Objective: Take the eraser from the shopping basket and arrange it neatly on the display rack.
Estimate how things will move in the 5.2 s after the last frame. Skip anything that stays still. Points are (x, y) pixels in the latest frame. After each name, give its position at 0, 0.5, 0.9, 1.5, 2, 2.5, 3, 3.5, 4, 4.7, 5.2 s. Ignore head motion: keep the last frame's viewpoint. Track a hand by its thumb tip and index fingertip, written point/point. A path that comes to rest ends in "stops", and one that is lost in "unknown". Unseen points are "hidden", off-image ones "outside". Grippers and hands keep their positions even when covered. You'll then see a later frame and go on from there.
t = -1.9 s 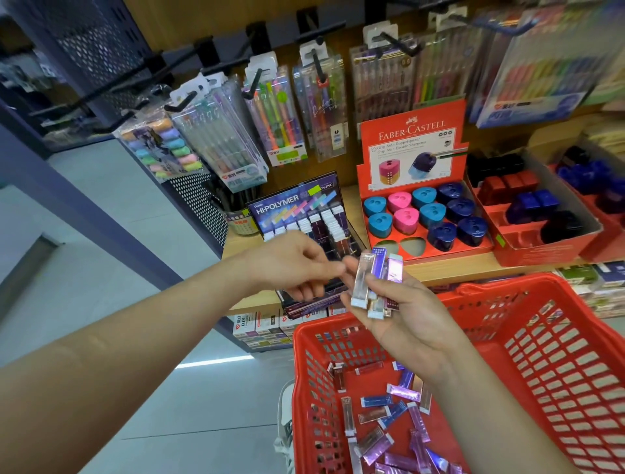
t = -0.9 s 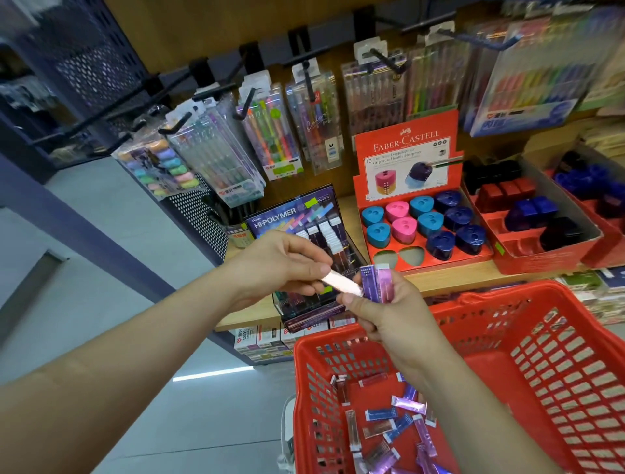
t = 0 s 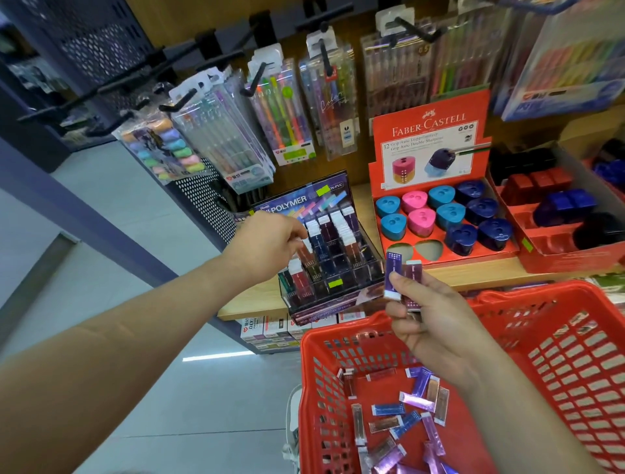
brown slim case with white cap: (307, 257) (318, 256) (340, 247) (356, 258) stops
purple slim case with white cap: (393, 275) (372, 269) (371, 265) (396, 269) (392, 252) (348, 211) (350, 214) (351, 218) stops
pink slim case with white cap: (413, 281) (404, 269) (399, 262) (428, 272) (423, 266) (424, 264) (419, 256) (411, 258) (318, 200) (327, 227) (330, 231)
brown slim case with white cap: hidden hidden hidden hidden hidden hidden hidden hidden (420, 261) (409, 257) (392, 248)
brown slim case with white cap: hidden hidden hidden hidden hidden hidden hidden hidden (439, 265) (428, 272) (428, 268)
left hand: (303, 237)/(305, 229) (304, 239)/(315, 238) (326, 232)/(328, 225) (356, 244)/(356, 235) (372, 259)/(372, 259) (344, 192)/(342, 188) (354, 208)/(348, 203) (407, 236)/(401, 244) (303, 186)/(309, 182) (323, 211)/(319, 213) (323, 200)/(320, 213)
right hand: (384, 279)/(388, 277) (366, 275)/(364, 275) (367, 270)/(369, 270) (389, 276)/(395, 279) (385, 257)/(378, 261) (410, 253)/(398, 246) (406, 250)/(395, 246) (402, 250)/(396, 254) (414, 255)/(396, 248) (401, 261)/(398, 258) (394, 265)/(391, 253)

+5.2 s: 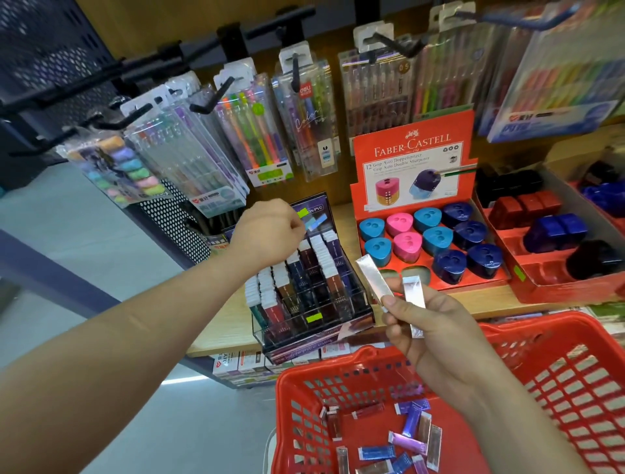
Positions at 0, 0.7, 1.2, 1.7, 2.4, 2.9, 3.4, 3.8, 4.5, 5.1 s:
brown slim case with white cap: (375, 280) (357, 305) (338, 299) (304, 271) (329, 278) (337, 292) (336, 293) hidden hidden hidden
brown slim case with white cap: (415, 305) (412, 304) (378, 319) (391, 319) (385, 299) (377, 293) (352, 270) (332, 277) (338, 294) (338, 294)
left hand: (301, 224)/(298, 237) (336, 317)/(344, 308) (346, 305)/(342, 298) (289, 253)/(288, 254) (323, 261)/(321, 264) (338, 273)/(328, 271) (335, 252)/(337, 253) (330, 259)/(326, 260) (319, 228)/(319, 240) outside/(384, 473)
right hand: (377, 301)/(374, 286) (372, 285)/(374, 288) (343, 323)/(342, 317) (375, 311)/(366, 294) (389, 309)/(381, 316) (384, 301)/(380, 310) (382, 302)/(372, 299) (378, 317)/(377, 288) (386, 329)/(377, 306) outside/(510, 446)

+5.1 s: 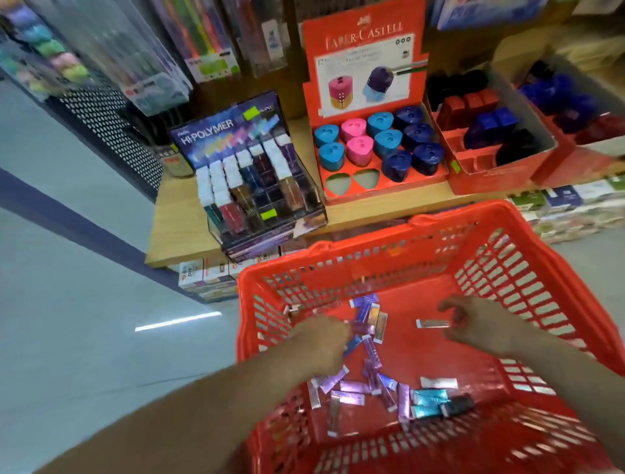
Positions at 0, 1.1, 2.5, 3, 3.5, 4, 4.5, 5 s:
rose slim case with white cap: hidden hidden hidden hidden (364, 290) (237, 203) (228, 216) hidden
brown slim case with white cap: hidden hidden hidden hidden hidden (311, 251) (298, 226) (299, 223)
brown slim case with white cap: hidden hidden hidden hidden hidden (308, 210) (296, 188) (314, 191)
rose slim case with white cap: hidden hidden hidden hidden hidden (332, 222) (315, 202) (327, 212)
brown slim case with white cap: hidden hidden hidden hidden hidden (342, 290) (326, 254) (318, 264)
brown slim case with white cap: hidden hidden hidden hidden hidden (361, 315) (345, 275) (327, 290)
left hand: (338, 354)/(338, 345) (369, 389)/(361, 378) (362, 289)/(363, 300) (360, 272)/(383, 290) (357, 238)/(362, 246) (224, 188)/(229, 184) (230, 195)/(224, 195) (273, 200)/(262, 213)
right hand: (445, 338)/(439, 315) (381, 356)/(385, 356) (419, 330)/(398, 330) (380, 286)/(366, 311) (355, 266)/(340, 289) (302, 226)/(294, 250) (291, 205)/(286, 225) (299, 200)/(286, 209)

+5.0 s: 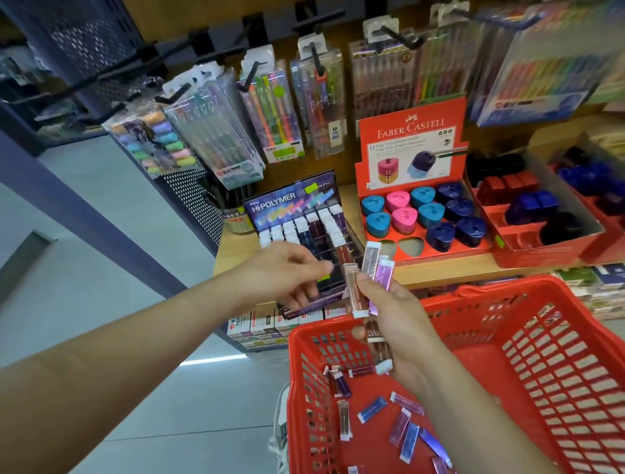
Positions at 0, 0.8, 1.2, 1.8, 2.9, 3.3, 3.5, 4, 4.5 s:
brown slim case with white cap: (355, 290) (331, 269) (339, 219) (346, 258) hidden hidden hidden hidden hidden
brown slim case with white cap: (370, 262) (369, 262) (391, 258) (386, 265) (344, 252) (349, 261) stops
rose slim case with white cap: (382, 281) (401, 274) (429, 267) (426, 272) (407, 289) (399, 282) (387, 277) (341, 222) (285, 251)
pink slim case with white cap: hidden hidden hidden hidden hidden (407, 279) (398, 274) (405, 277) (384, 281)
brown slim case with white cap: (373, 330) (404, 332) (413, 328) (425, 323) (416, 329) (416, 324) (414, 325) (418, 321) hidden
brown slim case with white cap: (382, 357) (412, 355) (435, 343) (432, 346) (430, 357) (425, 352) (425, 352) (420, 346) (413, 355)
left hand: (333, 267)/(321, 278) (315, 269)/(313, 263) (327, 202)/(331, 201) (350, 242)/(344, 239) (349, 231)/(341, 226) (357, 244)/(347, 235) (357, 250)/(348, 236) (333, 207)/(334, 208) (279, 237)/(273, 236)
right hand: (356, 270)/(344, 276) (370, 275)/(368, 286) (396, 269)/(392, 277) (394, 278)/(391, 283) (391, 277)/(379, 272) (390, 282)/(375, 276) (383, 278)/(369, 281) (387, 265)/(369, 269) (380, 279)/(369, 287)

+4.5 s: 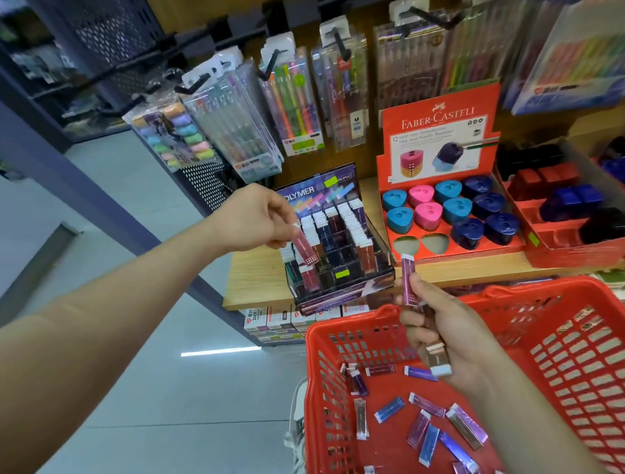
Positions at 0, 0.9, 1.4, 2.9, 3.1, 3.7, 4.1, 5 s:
rose slim case with white cap: (304, 247) (308, 275) stops
pink slim case with white cap: (408, 280) (383, 283) (373, 283) (331, 218) (334, 221) hidden hidden hidden
brown slim case with white cap: hidden hidden hidden (412, 269) (414, 269) (403, 259) (381, 241) (366, 221)
brown slim case with white cap: (438, 359) (422, 365) (417, 368) (435, 342) (437, 340) (439, 334) (417, 324) (427, 293)
left hand: (298, 233)/(292, 231) (306, 260)/(301, 256) (311, 269)/(302, 263) (325, 197)/(321, 197) (331, 204)/(327, 206) (362, 193)/(364, 205) (369, 218)/(374, 221) (357, 207)/(363, 203)
right hand: (404, 277)/(391, 286) (379, 295)/(377, 291) (369, 294)/(369, 295) (408, 264)/(392, 270) (408, 269)/(398, 271) (398, 272)/(398, 264) (409, 288)/(409, 261) (421, 273)/(411, 264)

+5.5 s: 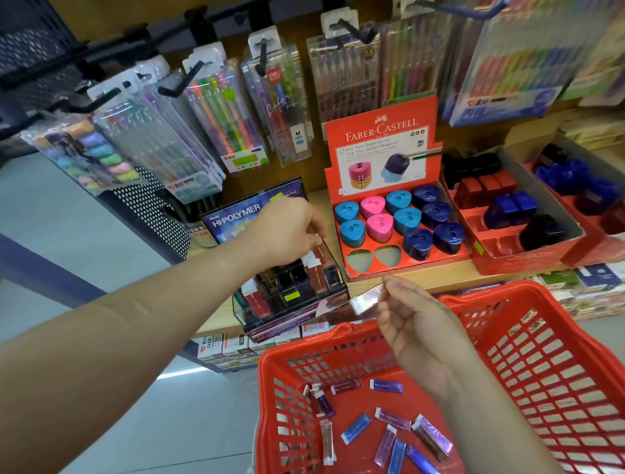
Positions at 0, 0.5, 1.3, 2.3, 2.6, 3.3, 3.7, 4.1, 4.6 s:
brown slim case with white cap: (368, 299) (361, 278) (322, 252) (307, 267) (293, 275) (279, 277) (305, 272) (306, 272) (294, 269)
gold slim case with white cap: hidden hidden hidden (296, 276) (239, 252) (264, 273) (265, 276) (261, 260) (274, 266)
left hand: (320, 238)/(324, 234) (335, 227)/(335, 234) (322, 229)/(319, 231) (303, 258)/(302, 249) (238, 232)/(235, 229) (256, 258)/(262, 249) (273, 258)/(261, 254) (263, 240)/(259, 240) (270, 240)/(269, 237)
right hand: (379, 287)/(375, 277) (379, 287)/(375, 280) (380, 296)/(374, 279) (302, 282)/(303, 274) (298, 287)/(291, 279) (290, 285)/(279, 276) (303, 277)/(306, 269) (304, 277)/(308, 268) (292, 276)/(299, 266)

